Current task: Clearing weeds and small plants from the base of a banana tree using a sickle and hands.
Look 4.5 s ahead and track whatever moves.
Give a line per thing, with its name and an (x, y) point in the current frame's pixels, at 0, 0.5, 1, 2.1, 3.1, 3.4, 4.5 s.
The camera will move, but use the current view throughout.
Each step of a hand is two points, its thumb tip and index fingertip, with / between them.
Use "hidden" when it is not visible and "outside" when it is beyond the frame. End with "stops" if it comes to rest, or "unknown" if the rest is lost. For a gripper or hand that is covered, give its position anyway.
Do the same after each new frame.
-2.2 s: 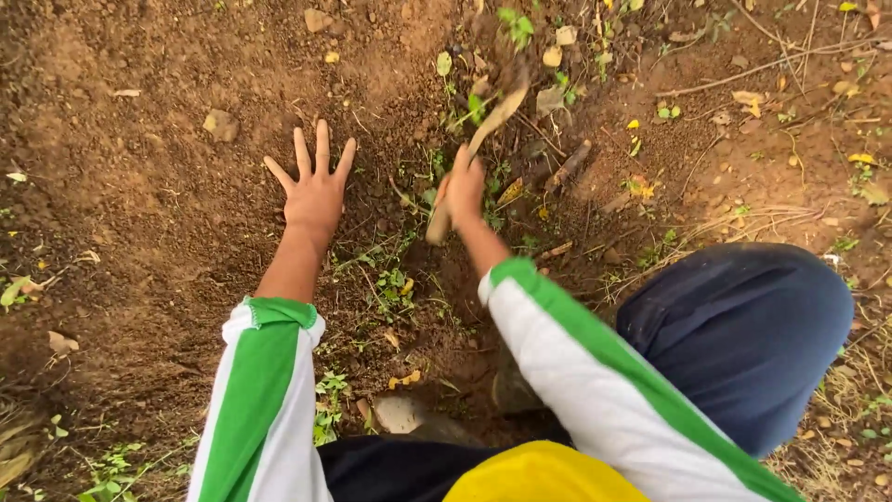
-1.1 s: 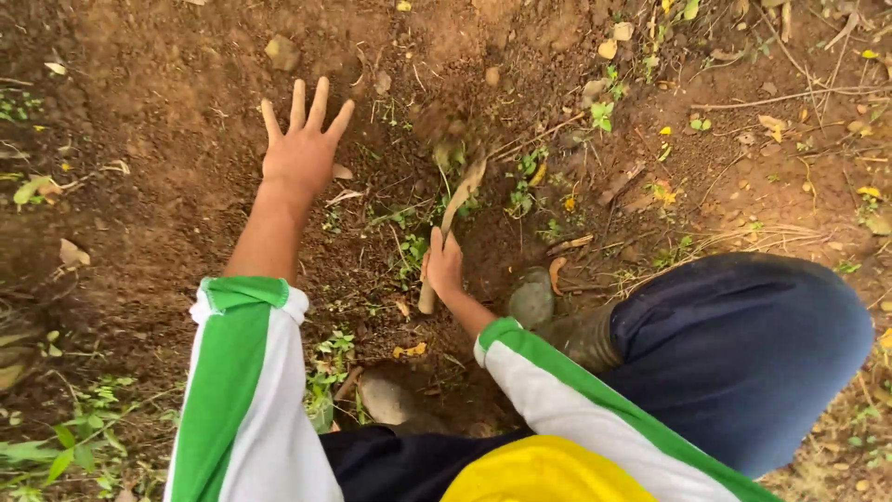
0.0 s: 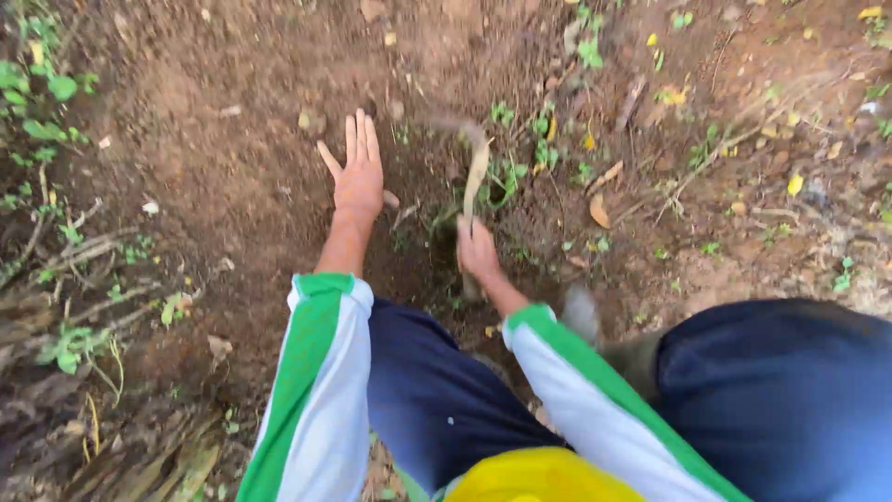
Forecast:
curved sickle with wooden handle: (474, 181) (478, 162) (459, 164) (524, 181) (501, 178) (495, 189) (456, 229)
left hand: (390, 195)/(367, 113) (390, 204)/(364, 121) (350, 226)/(343, 149) (354, 220)/(341, 146) (362, 225)/(348, 146) stops
right hand: (456, 211)/(455, 230) (460, 205)/(459, 217) (449, 208)/(446, 219) (503, 208)/(493, 216) (479, 205)/(471, 216) (474, 221)/(463, 233) (448, 266)/(443, 276)

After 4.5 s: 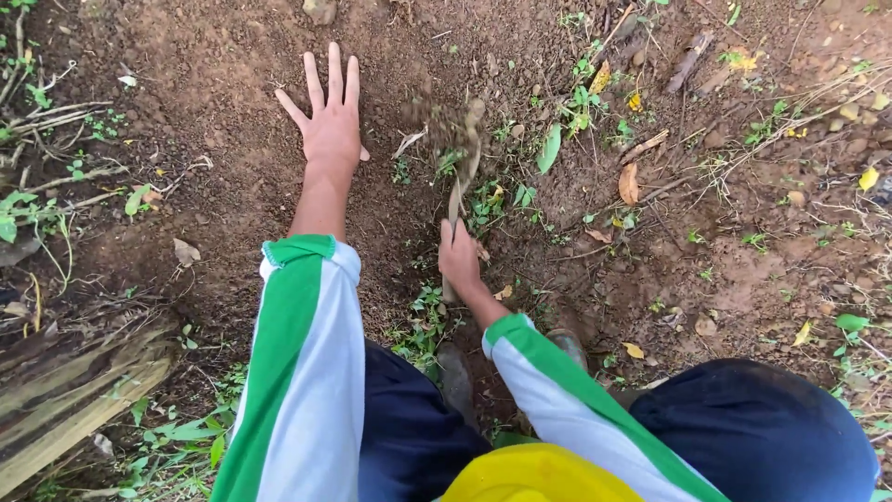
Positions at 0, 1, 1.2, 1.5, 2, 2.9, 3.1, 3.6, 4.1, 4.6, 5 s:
curved sickle with wooden handle: (463, 181) (464, 174) (462, 148) (459, 168) (451, 236) (476, 179) (461, 209) (455, 209) (446, 239) (493, 197) (482, 198)
left hand: (363, 160)/(353, 56) (352, 178)/(333, 79) stops
right hand: (446, 220)/(440, 232) (445, 210)/(447, 226) (442, 192)/(440, 209) (443, 200)/(442, 216) (442, 264)/(442, 275) (454, 211)/(445, 224) (442, 235)/(438, 249) (437, 244)/(431, 257) (431, 268)/(428, 280) (466, 223)/(457, 235) (457, 228)/(447, 240)

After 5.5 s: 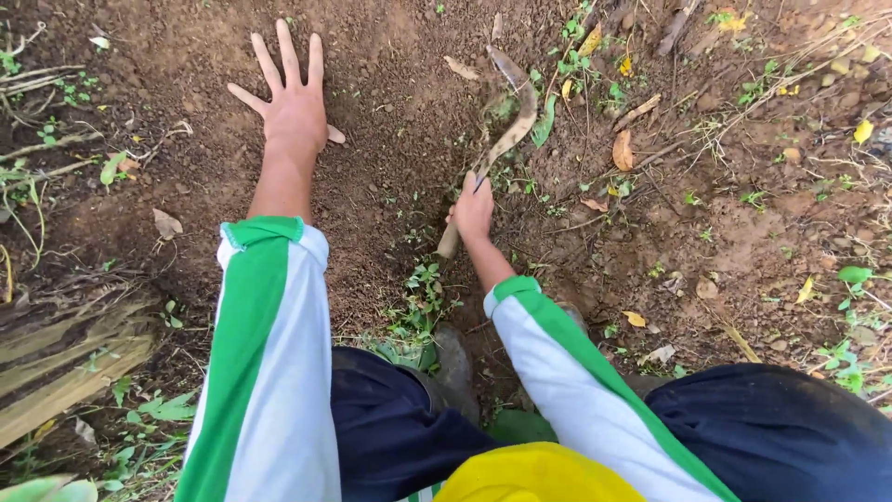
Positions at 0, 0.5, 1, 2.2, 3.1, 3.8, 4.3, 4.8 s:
curved sickle with wooden handle: (503, 144) (452, 210) (447, 213) (463, 207) hidden (278, 94) (340, 275) (304, 289)
left hand: (343, 140)/(314, 32) (340, 142)/(313, 34) (320, 120)/(311, 47) (285, 104)/(307, 32) (437, 99)/(445, 89) (204, 128)/(170, 85) (126, 293)/(140, 268) outside/(97, 492)
right hand: (469, 176)/(463, 190) (436, 248)/(434, 259) (439, 253)/(442, 263) (459, 242)/(460, 254) (406, 208)/(405, 208) (303, 154)/(310, 175) (371, 295)/(395, 296) (344, 311)/(355, 287)

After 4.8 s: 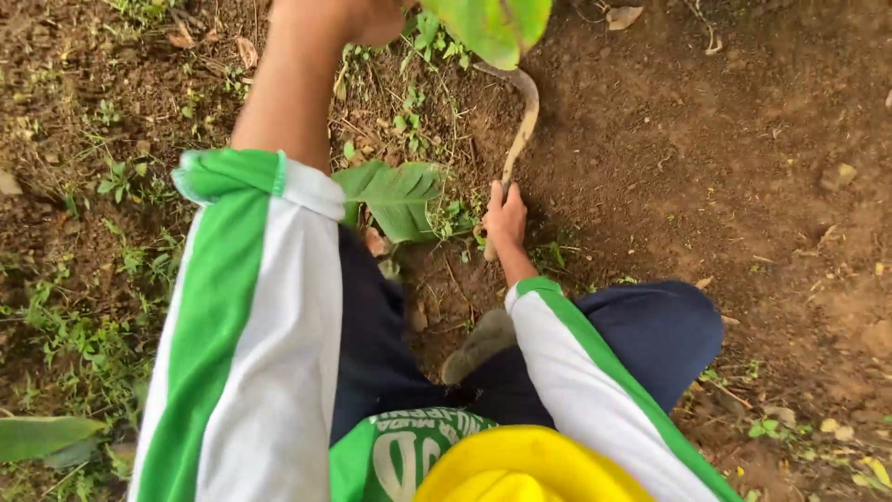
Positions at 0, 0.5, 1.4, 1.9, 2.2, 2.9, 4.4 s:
curved sickle with wooden handle: (519, 144) (510, 103) (532, 56) (509, 65) (508, 60) (501, 64) (504, 72)
thin leafy vine weed: hidden hidden hidden hidden (493, 117) (493, 151) (493, 151)
left hand: (380, 24)/outside (372, 104)/(393, 66) (447, 65)/(445, 69) (604, 125)/(562, 145) (550, 146)/(563, 121) (622, 196)/(634, 209) (566, 179)/(601, 210)
right hand: (498, 185)/(510, 188) (498, 136)/(510, 157) (532, 85)/(558, 97) (514, 108)/(535, 92) (510, 104)/(530, 101) (505, 97)/(528, 96) (508, 103)/(524, 111)

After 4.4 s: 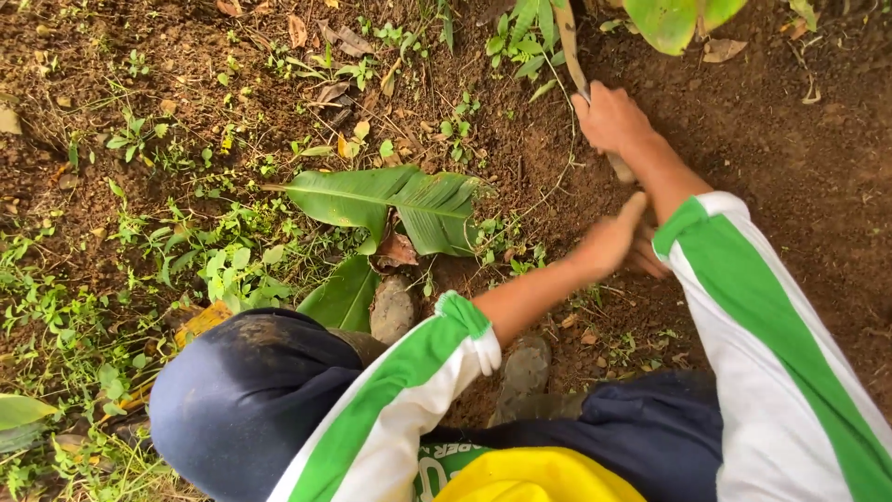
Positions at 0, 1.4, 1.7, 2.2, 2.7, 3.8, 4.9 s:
curved sickle with wooden handle: (574, 67) (597, 82) (593, 86) (590, 94) (583, 94) (533, 96) (539, 128)
left hand: (641, 189)/(669, 230) (473, 72)/(476, 70) (503, 89)/(492, 42) (486, 86)/(475, 53) (451, 90)/(445, 74) (444, 104)/(439, 95) (428, 118)/(432, 116)
right hand: (573, 100)/(587, 113) (592, 121)/(608, 132) (590, 121)/(607, 122) (588, 123)/(599, 134) (580, 127)/(596, 140) (544, 144)/(557, 151) (558, 174)/(570, 182)

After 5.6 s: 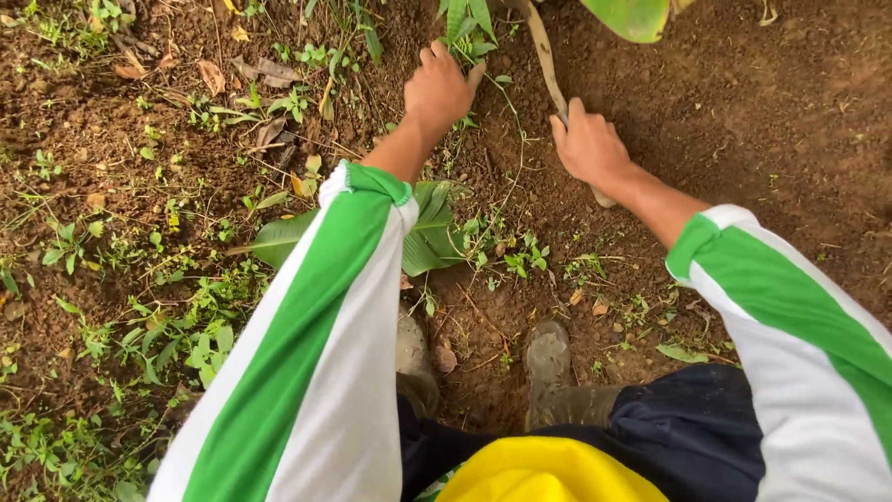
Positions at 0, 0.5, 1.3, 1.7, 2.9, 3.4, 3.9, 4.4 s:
curved sickle with wooden handle: (551, 79) (559, 84) (560, 72) (545, 136) (483, 159) (497, 138) (447, 72) (445, 127)
thin leafy vine weed: (523, 144) (523, 144) (488, 164) (448, 146) (448, 146) (448, 146) (448, 146) hidden
left hand: (486, 66)/(437, 43) (458, 96)/(463, 90) (434, 96)/(421, 90) (482, 61)/(470, 27) (404, 107)/(391, 111) (393, 122)/(383, 118) (354, 100)/(328, 73) (355, 48)/(334, 1)
right hand: (552, 117)/(561, 123) (562, 123)/(574, 131) (564, 109)/(574, 118) (511, 170)/(502, 183) (463, 195)/(462, 213) (473, 177)/(469, 197) (440, 120)/(448, 136) (439, 168)/(447, 187)

